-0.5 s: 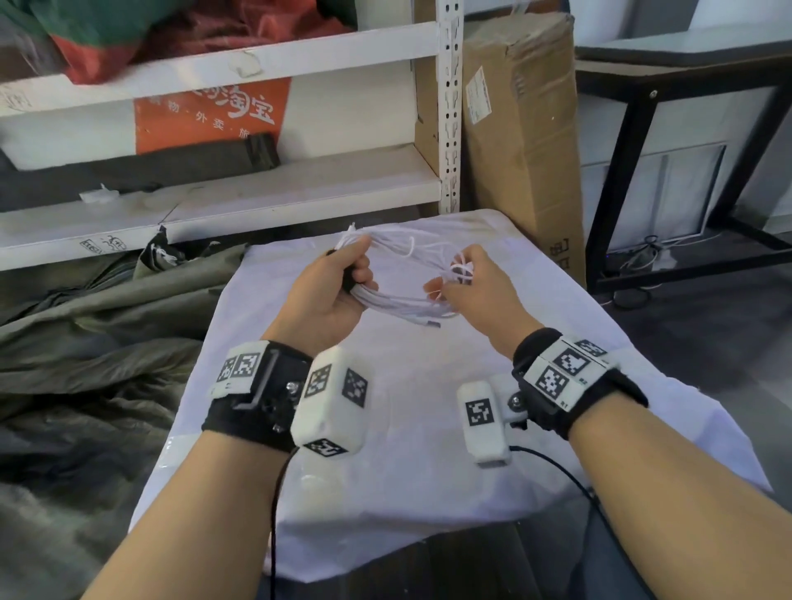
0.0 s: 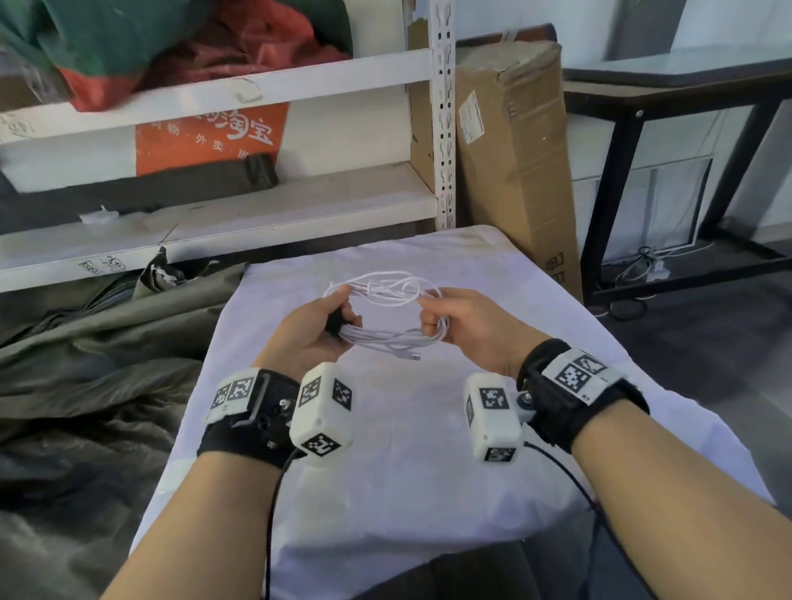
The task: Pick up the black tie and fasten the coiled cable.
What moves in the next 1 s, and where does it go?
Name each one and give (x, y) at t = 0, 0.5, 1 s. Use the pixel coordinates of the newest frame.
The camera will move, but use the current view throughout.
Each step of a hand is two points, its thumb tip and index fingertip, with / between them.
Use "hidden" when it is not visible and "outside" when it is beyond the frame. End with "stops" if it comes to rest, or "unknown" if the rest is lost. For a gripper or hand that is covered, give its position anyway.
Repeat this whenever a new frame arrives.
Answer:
coiled white cable with black tie: (387, 314) (387, 316) (376, 292)
left hand: (346, 292)/(350, 294) (331, 297)/(339, 305) (285, 297)/(290, 297)
right hand: (424, 300)/(423, 310) (427, 306)/(418, 315) (400, 276)/(396, 296)

